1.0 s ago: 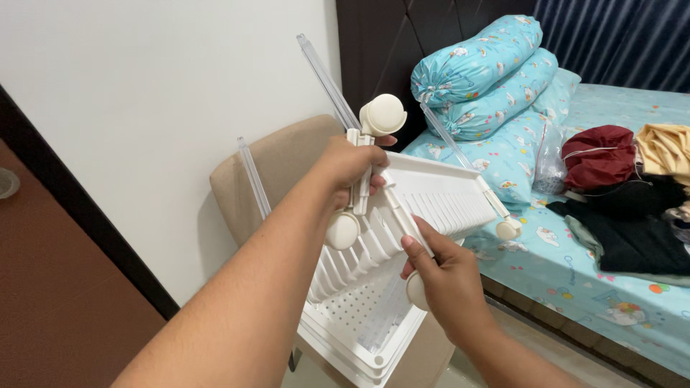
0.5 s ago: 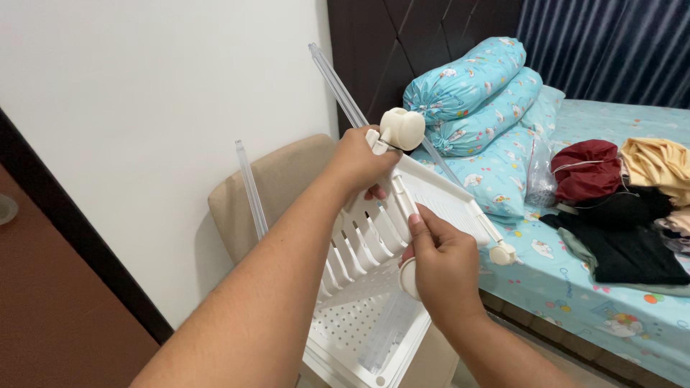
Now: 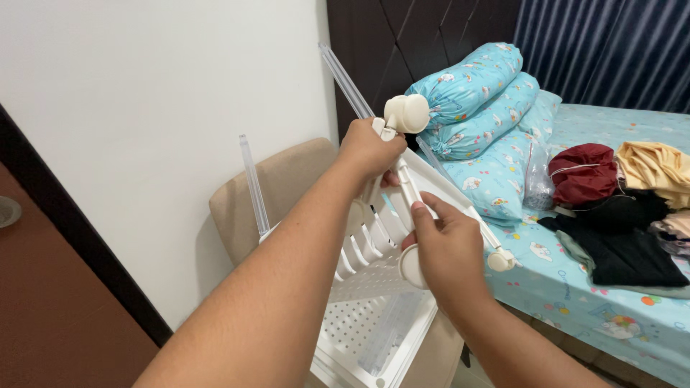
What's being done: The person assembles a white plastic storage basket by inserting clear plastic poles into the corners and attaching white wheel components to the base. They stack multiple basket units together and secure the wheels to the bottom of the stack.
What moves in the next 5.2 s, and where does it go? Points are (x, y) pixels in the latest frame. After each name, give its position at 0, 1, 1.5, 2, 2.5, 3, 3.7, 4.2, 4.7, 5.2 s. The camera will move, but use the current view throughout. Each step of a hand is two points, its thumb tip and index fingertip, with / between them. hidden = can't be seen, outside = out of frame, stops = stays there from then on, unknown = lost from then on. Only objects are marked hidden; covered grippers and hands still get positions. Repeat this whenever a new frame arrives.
white perforated basket with clear poles: (383, 242) (379, 244) (375, 229) (407, 202) (416, 205) (424, 206) (403, 221) (397, 223) (402, 222) (404, 220)
white caster wheel with stem: (405, 115) (403, 126) (324, 122) (256, 146) (292, 118) (278, 129) (299, 70) (446, 160) (432, 197) (432, 171)
white caster wheel with stem: (357, 213) (356, 229) (304, 244) (279, 255) (334, 243) (341, 250) (329, 254) (327, 228) (344, 210) (346, 211)
white caster wheel with stem: (413, 264) (426, 266) (450, 235) (533, 149) (541, 130) (546, 131) (558, 134) (543, 136) (548, 120) (552, 121)
left hand: (402, 141)/(397, 143) (398, 154)/(395, 150) (332, 149)/(322, 140) (278, 152)/(284, 166) (333, 126)/(326, 140) (323, 135)/(319, 151) (321, 135)/(326, 169) (300, 123)/(311, 154) (322, 104)/(330, 136) (322, 104)/(329, 135)
right hand: (414, 204)/(414, 194) (411, 203)/(424, 211) (438, 175)/(439, 182) (508, 98)/(501, 112) (508, 97)/(504, 106) (428, 77)/(426, 62) (279, 81)/(283, 42) (413, 172)/(421, 142) (407, 207)/(416, 175) (402, 182)/(413, 157)

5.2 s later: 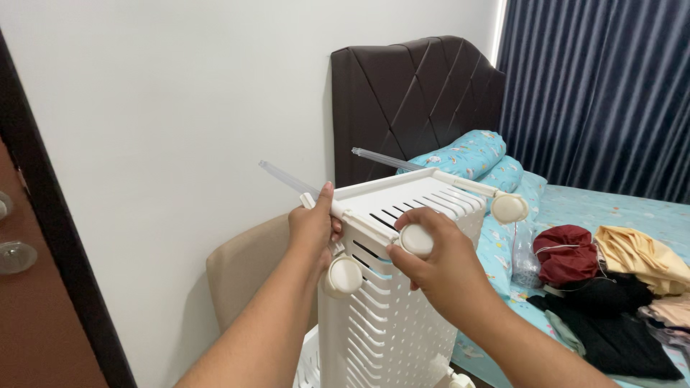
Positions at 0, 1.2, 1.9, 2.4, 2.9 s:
white perforated basket with clear poles: (394, 286) (417, 277) (417, 281) (412, 296) (392, 328)
white caster wheel with stem: (413, 239) (497, 195) (552, 248) (513, 234) (485, 242)
white caster wheel with stem: (343, 274) (317, 287) (290, 237) (309, 294) (310, 345)
left hand: (328, 184)/(332, 208) (354, 197)/(353, 206) (369, 214)/(356, 225) (359, 254)/(359, 258) (315, 242)/(310, 271)
right hand: (389, 247)/(398, 228) (409, 161)/(407, 156) (468, 167)/(454, 167) (388, 235)/(393, 240) (371, 260)/(376, 265)

